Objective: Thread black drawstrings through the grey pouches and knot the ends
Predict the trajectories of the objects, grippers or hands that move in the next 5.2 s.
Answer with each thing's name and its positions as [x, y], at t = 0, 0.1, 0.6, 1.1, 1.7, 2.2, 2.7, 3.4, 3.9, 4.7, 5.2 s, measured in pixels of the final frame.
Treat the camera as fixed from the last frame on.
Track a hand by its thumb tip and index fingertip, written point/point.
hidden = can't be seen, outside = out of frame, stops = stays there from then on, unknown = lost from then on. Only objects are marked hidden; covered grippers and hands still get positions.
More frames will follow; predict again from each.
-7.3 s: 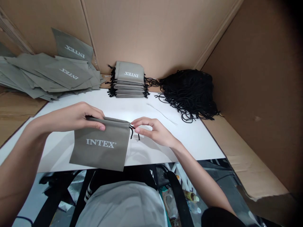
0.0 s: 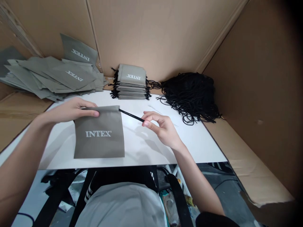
grey INTEX pouch with black drawstring: [99, 133] [102, 142] [110, 136] [119, 124] [106, 134] [127, 129] [126, 120] [122, 140] [126, 140] [123, 143] [122, 147]
left hand: [101, 115]/[94, 118] [109, 123]/[105, 126] [142, 113]/[143, 111] [141, 122]/[139, 115] [127, 123]/[132, 121] [135, 121]/[120, 108] [132, 118]/[127, 105] [103, 125]/[121, 121] [109, 129]/[111, 118] [120, 156]/[126, 146] [120, 165]/[124, 154]
right hand: [143, 123]/[144, 127] [143, 120]/[145, 125] [140, 115]/[140, 121] [138, 126]/[138, 131] [137, 128]/[129, 129] [143, 128]/[133, 128] [135, 130]/[133, 131] [127, 130]/[126, 132] [131, 130]/[129, 131] unknown

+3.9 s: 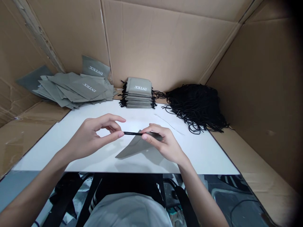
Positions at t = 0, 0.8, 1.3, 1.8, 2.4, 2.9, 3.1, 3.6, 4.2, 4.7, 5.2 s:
grey INTEX pouch with black drawstring: [137, 145] [134, 148] [133, 152] [143, 145] [150, 172] outside outside outside [201, 219] outside outside
left hand: [123, 134]/[125, 125] [132, 160]/[136, 151] [131, 169]/[134, 159] [125, 162]/[129, 154] [112, 176]/[115, 163] [110, 201]/[113, 194] [111, 201]/[113, 193] outside/[138, 220] [139, 220]/outside [145, 221]/[151, 215] [148, 218]/[150, 209]

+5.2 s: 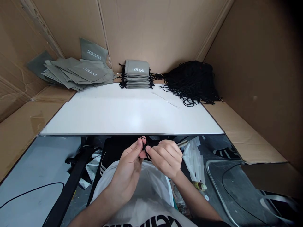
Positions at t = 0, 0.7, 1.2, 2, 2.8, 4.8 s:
grey INTEX pouch with black drawstring: [163, 161] [154, 70] [141, 64] [154, 58] [154, 77] [126, 64]
left hand: [143, 139]/[145, 141] [140, 43]/[143, 55] [140, 46]/[138, 53] [142, 57]/[141, 57] [142, 63]/[149, 56] [132, 44]/[136, 41]
right hand: [150, 152]/[143, 153] [143, 62]/[141, 67] [140, 54]/[139, 56] [145, 60]/[143, 63] [146, 57]/[155, 64] [139, 38]/[141, 27]

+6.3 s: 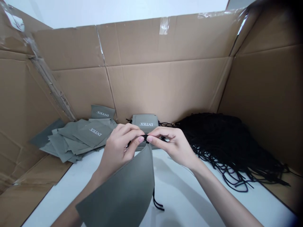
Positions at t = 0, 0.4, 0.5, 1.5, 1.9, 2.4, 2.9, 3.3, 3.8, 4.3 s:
grey INTEX pouch with black drawstring: [124, 192] [142, 194] [146, 194] [160, 169] [168, 175] [174, 173] [165, 180] [167, 186] [169, 177] [171, 178]
left hand: [140, 136]/[144, 139] [143, 135]/[147, 136] [145, 139]/[150, 136] [139, 138]/[138, 143] [139, 136]/[138, 143] [142, 140]/[143, 133] [146, 152]/[148, 151] [141, 152]/[143, 155] [142, 149]/[143, 147] [137, 148]/[135, 156]
right hand: [147, 139]/[146, 143] [148, 138]/[148, 141] [148, 137]/[148, 142] [147, 141]/[148, 147] [149, 141]/[150, 150] [154, 141]/[155, 149] [147, 149]/[151, 159] [148, 153]/[152, 163] [150, 148]/[152, 154] [150, 152]/[154, 160]

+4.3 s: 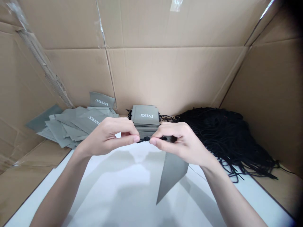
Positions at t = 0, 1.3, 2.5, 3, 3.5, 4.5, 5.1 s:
grey INTEX pouch with black drawstring: [172, 168] [174, 182] [179, 185] [203, 190] [155, 155] [172, 176] [197, 182]
left hand: [138, 137]/[135, 144] [148, 146]/[150, 148] [146, 154]/[141, 158] [158, 149]/[152, 156] [153, 141]/[150, 141] [139, 132]/[134, 139] [138, 127]/[135, 132]
right hand: [151, 141]/[154, 149] [151, 144]/[159, 156] [153, 154]/[160, 164] [213, 105]/[203, 133] [152, 145]/[156, 144] [156, 138]/[155, 143] [154, 135]/[156, 142]

